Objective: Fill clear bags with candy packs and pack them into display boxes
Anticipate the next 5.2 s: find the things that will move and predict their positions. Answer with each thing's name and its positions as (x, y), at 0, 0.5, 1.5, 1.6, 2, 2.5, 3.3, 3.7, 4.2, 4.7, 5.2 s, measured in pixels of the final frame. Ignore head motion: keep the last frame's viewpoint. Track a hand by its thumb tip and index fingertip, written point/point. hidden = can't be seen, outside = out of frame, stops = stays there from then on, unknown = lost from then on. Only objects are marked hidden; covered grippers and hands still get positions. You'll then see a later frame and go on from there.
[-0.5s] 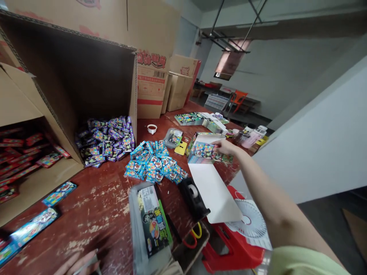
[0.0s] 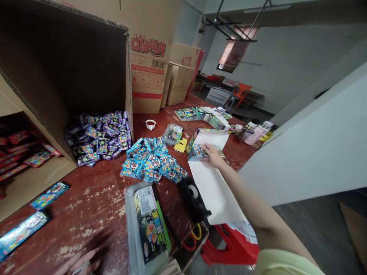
clear bag with black and green print: (150, 223) (150, 223) (124, 235) (121, 247) outside outside outside outside outside outside outside
blue candy pack: (22, 233) (22, 233) (22, 233) (22, 233) (22, 233) (22, 233) (22, 233) (18, 234) (72, 219) (59, 250) outside
right hand: (204, 158)/(202, 147) (206, 159)/(209, 156) (107, 250)/(118, 248) (99, 263)/(110, 256) (114, 240)/(117, 249) (88, 255)/(98, 251) outside/(75, 268) (22, 239)/(9, 228) (65, 219)/(58, 219) (19, 272)/(33, 252) outside

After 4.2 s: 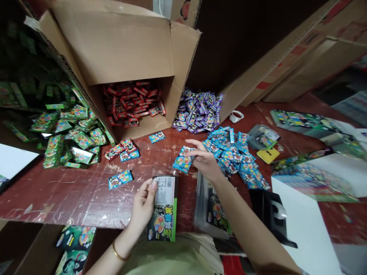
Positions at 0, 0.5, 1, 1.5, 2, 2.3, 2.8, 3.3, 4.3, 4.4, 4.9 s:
clear bag with black and green print: (163, 208) (173, 222) (172, 224) (163, 216) (161, 217) (160, 218) (162, 220) (167, 206) (167, 226) (167, 228) (165, 225)
blue candy pack: (184, 160) (188, 173) (172, 187) (165, 182) (162, 187) (163, 187) (164, 189) hidden hidden hidden hidden
purple candy pack: hidden hidden hidden hidden hidden hidden hidden (192, 116) (179, 168) (175, 171) (171, 169)
left hand: (155, 183)/(158, 181) (171, 194)/(174, 192) (169, 194)/(172, 191) (153, 187)/(154, 180) (163, 188)/(159, 185) (163, 189)/(158, 186) (164, 191)/(159, 188) (168, 184)/(162, 181) (171, 193)/(161, 186) (171, 194)/(161, 186) (168, 194)/(157, 183)
right hand: (187, 158)/(183, 155) (182, 171)/(182, 165) (176, 186)/(170, 183) (173, 191)/(167, 183) (174, 192)/(175, 185) (177, 193)/(176, 185) (179, 196)/(180, 193) (187, 118)/(193, 113) (173, 166)/(173, 159) (174, 157)/(168, 152) (168, 169)/(167, 163)

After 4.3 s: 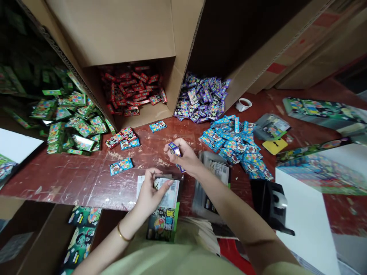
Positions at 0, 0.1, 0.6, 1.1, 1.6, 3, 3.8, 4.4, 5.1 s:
clear bag with black and green print: (164, 209) (164, 211) (162, 208) (158, 205) (157, 187) (160, 214) (145, 206) (148, 206) (161, 209)
purple candy pack: (177, 155) (173, 158) (170, 156) (156, 172) hidden hidden hidden hidden hidden
red candy pack: hidden hidden hidden hidden (132, 108) (162, 175) hidden hidden hidden
green candy pack: (84, 143) (84, 143) (84, 143) (84, 143) (84, 143) (84, 143) (81, 142) (145, 156) (164, 179)
left hand: (169, 180)/(160, 173) (169, 180)/(160, 173) (166, 180)/(156, 170) (161, 180)/(153, 167) (154, 171)/(151, 169) (162, 185)/(151, 170) (144, 177)/(138, 176) (149, 178)/(142, 173) (165, 184)/(159, 178)
right hand: (170, 152)/(171, 146) (171, 143)/(166, 139) (166, 156)/(165, 150) (163, 176)/(160, 172) (134, 117)/(134, 111) (162, 177)/(157, 169) (87, 151)/(88, 148) (145, 157)/(143, 146) (174, 184)/(169, 180)

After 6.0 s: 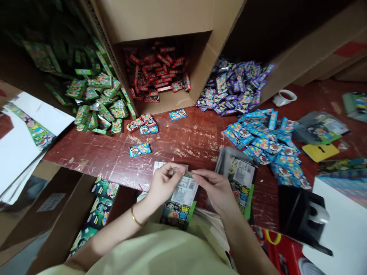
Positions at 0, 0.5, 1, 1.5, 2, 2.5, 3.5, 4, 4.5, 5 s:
clear bag with black and green print: (181, 201) (172, 202) (161, 196) (160, 195) (167, 198) (172, 200) (181, 186) (187, 198) (186, 205) (187, 203)
left hand: (185, 168)/(184, 171) (172, 181)/(171, 179) (148, 171)/(149, 170) (147, 170)/(148, 169) (172, 176)/(165, 169) (179, 180)/(169, 169) (178, 173)/(164, 156) (185, 181)/(176, 161) (185, 180)/(180, 169) (189, 180)/(187, 177)
right hand: (193, 175)/(192, 171) (187, 172)/(181, 172) (163, 160)/(164, 161) (159, 160)/(158, 147) (170, 166)/(170, 147) (175, 170)/(173, 158) (209, 191)/(231, 173) (201, 185)/(223, 174) (198, 182)/(213, 169) (199, 179)/(216, 163)

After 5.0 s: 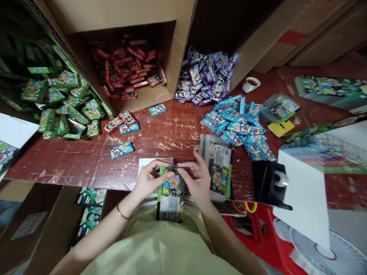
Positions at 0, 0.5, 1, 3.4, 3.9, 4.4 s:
clear bag with black and green print: (171, 193) (173, 193) (174, 192) (365, 149) outside hidden
left hand: (171, 171)/(170, 168) (171, 166)/(171, 167) (179, 172)/(172, 166) unknown
right hand: (180, 168)/(194, 150) (180, 164)/(181, 149) (181, 160)/(183, 161) outside/(366, 158) outside/(363, 153) (255, 89)/(260, 97)

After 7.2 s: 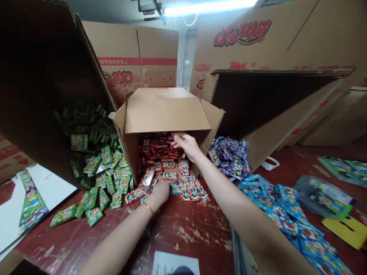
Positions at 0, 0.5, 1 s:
heap of red candy packs: (162, 157) (167, 168) (171, 177)

